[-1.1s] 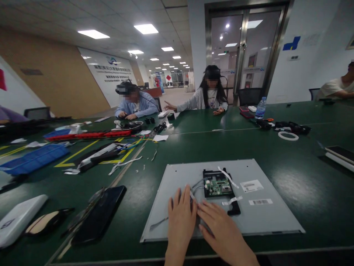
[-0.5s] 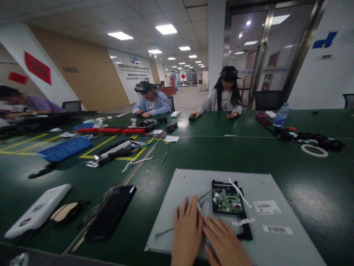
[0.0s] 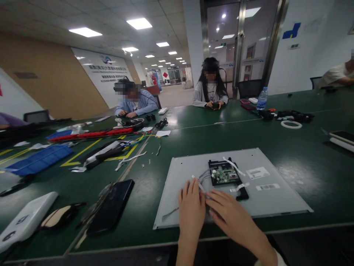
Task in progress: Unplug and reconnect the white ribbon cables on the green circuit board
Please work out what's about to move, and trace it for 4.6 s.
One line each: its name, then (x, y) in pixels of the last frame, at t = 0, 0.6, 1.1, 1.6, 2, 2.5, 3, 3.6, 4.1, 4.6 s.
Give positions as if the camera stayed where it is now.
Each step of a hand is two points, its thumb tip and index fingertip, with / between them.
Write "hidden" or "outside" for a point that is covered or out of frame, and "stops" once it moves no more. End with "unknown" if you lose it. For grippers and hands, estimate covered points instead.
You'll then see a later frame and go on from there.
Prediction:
gray metal display panel: (224, 185) (224, 185) (224, 185) (224, 185) (224, 185) (224, 185) (224, 185) (230, 181) (244, 166) (264, 160)
green circuit board in black bracket: (224, 174) (224, 174) (224, 174) (224, 174) (224, 174) (224, 174) (224, 174) (224, 174) (243, 159) (261, 152)
left hand: (199, 193)/(199, 180) (206, 196)/(205, 185) (208, 198)/(206, 187) (207, 198)/(206, 186) (207, 199)/(206, 187) (207, 199)/(205, 187) (204, 198)/(202, 184) (215, 203)/(216, 189) (213, 202)/(214, 191) (214, 201)/(215, 191)
right hand: (214, 212)/(203, 201) (220, 217)/(211, 209) (223, 219)/(213, 210) (223, 221)/(213, 211) (221, 222)/(211, 213) (259, 164)/(253, 157) (234, 182)/(228, 165) (250, 186)/(239, 167) (259, 169)/(253, 155) (273, 160)/(279, 151)

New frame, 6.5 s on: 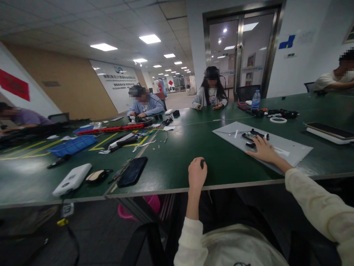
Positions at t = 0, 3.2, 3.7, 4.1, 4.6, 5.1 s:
gray metal display panel: (260, 145) (271, 141) stops
green circuit board in black bracket: (254, 137) (261, 134) (261, 126) (261, 119) (260, 111) (243, 124)
right hand: (247, 151)/(251, 139) (268, 130)/(267, 129) unknown

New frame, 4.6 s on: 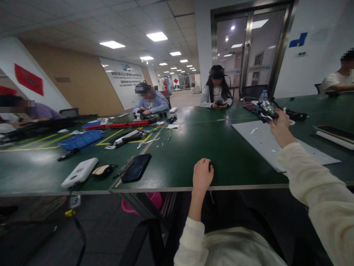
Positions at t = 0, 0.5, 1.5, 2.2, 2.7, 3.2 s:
green circuit board in black bracket: (268, 111) (250, 124) (210, 150) stops

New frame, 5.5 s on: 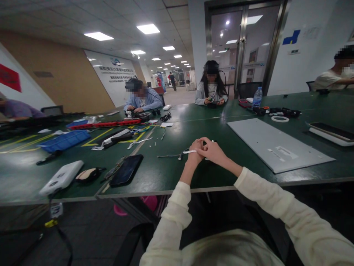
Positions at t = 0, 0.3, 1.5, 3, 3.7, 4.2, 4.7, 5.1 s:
gray metal display panel: (273, 142) (273, 142) (275, 143) (261, 144) (262, 144) (254, 147) (247, 151) (233, 157)
green circuit board in black bracket: (205, 150) (205, 150) (207, 151) (206, 148) (205, 147) (204, 147) (202, 141) (198, 137)
white ribbon cable: (190, 151) (190, 151) (192, 157) (190, 158) (189, 158) (189, 159) (185, 154) (178, 151)
white ribbon cable: (217, 147) (217, 147) (217, 147) (218, 146) (242, 130) (236, 135) (229, 141) (218, 151)
left hand: (204, 148)/(204, 144) (200, 145)/(201, 140) (210, 154)/(205, 148) (209, 154)/(201, 147) (209, 155)/(200, 148) (209, 154)/(200, 147) (207, 149)/(198, 140) (202, 145)/(193, 136)
right hand: (197, 150)/(198, 143) (205, 142)/(204, 136) (244, 139)/(248, 139) (218, 144)/(220, 147) (242, 135)/(242, 136) unknown

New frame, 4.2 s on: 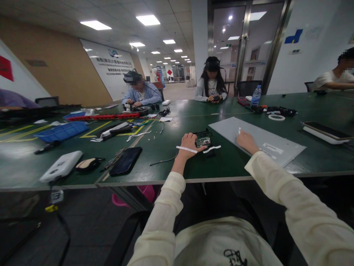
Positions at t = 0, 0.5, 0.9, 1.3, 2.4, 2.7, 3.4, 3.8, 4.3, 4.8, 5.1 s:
gray metal display panel: (250, 142) (242, 145) (228, 150) (220, 153) (217, 151) (217, 151) (212, 151) stops
green circuit board in black bracket: (202, 140) (200, 133) (196, 129) (200, 135) (216, 145) stops
white ribbon cable: (187, 149) (184, 144) (177, 140) (181, 144) (200, 149) (182, 152) (162, 175) (170, 168) (196, 152) (198, 153) (200, 154)
white ribbon cable: (232, 131) (226, 135) (215, 145) (230, 134) (239, 133) (240, 133) (235, 132) stops
left hand: (206, 147)/(198, 140) (204, 142)/(196, 133) (200, 138)/(191, 129) (203, 144)/(196, 135) (219, 151)/(211, 142) (197, 147)/(192, 140) (173, 160)/(171, 156) (179, 154)/(177, 149) (204, 145)/(200, 137) (211, 151)/(209, 142) (213, 151)/(210, 142)

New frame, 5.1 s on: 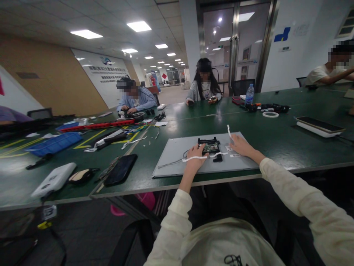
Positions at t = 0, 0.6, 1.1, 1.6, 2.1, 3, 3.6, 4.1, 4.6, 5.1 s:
white ribbon cable: (195, 158) (196, 159) (196, 160) (195, 160) (195, 161) (195, 161) (199, 151) (205, 145) stops
white ribbon cable: (230, 132) (229, 132) (229, 132) (235, 126) (225, 132) (215, 137) (214, 139) (216, 140) (217, 140) (218, 143)
left hand: (207, 154)/(205, 145) (208, 154)/(205, 145) (208, 153)/(202, 143) (206, 151)/(199, 142) (205, 152)/(200, 142) (204, 152)/(200, 143) (205, 144)/(205, 138) (213, 142)/(214, 140) stops
right hand: (230, 144)/(230, 140) (230, 144)/(231, 140) (230, 144)/(230, 140) (234, 135)/(234, 136) (230, 138)/(226, 137) (218, 139)/(216, 139) (215, 140)/(217, 143) (216, 141)/(218, 143) (218, 142)/(219, 144) (221, 143)/(220, 140)

